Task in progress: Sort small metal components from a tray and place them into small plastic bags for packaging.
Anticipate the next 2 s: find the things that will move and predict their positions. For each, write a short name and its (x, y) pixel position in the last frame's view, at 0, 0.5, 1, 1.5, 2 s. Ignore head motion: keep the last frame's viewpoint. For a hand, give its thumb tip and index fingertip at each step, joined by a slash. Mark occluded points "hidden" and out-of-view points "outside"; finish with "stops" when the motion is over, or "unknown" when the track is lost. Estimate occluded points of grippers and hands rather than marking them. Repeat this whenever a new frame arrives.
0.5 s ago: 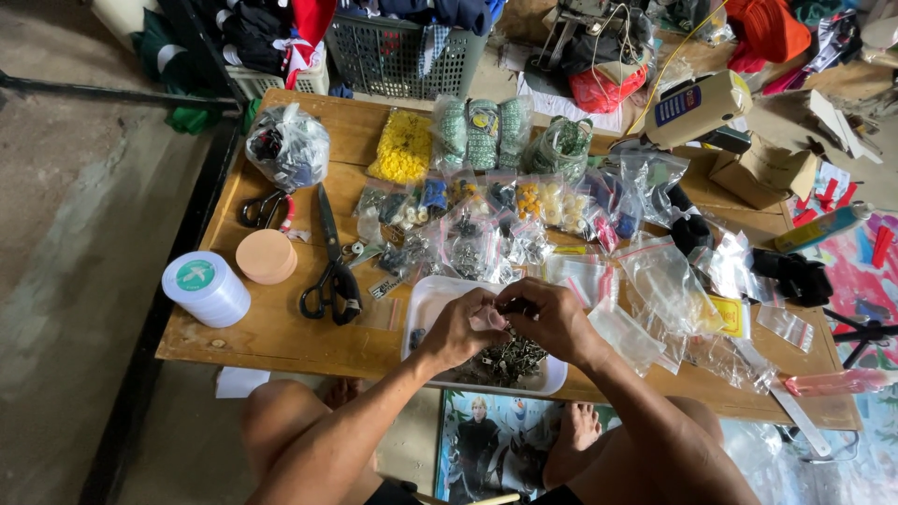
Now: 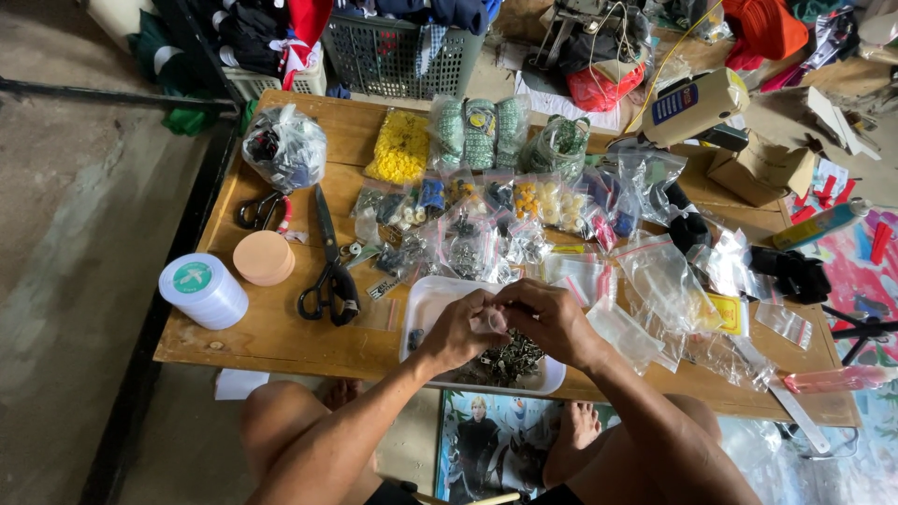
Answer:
small clear zip bag: (487, 321) (483, 292) (462, 290) stops
left hand: (515, 341)/(505, 315) (489, 304)/(475, 285) (480, 300)/(468, 280) (489, 308)/(478, 288) (481, 306)/(471, 287)
right hand: (504, 311)/(495, 304) (499, 320)/(495, 312) (470, 355)/(462, 347) (484, 341)/(479, 338) (483, 337)/(479, 330)

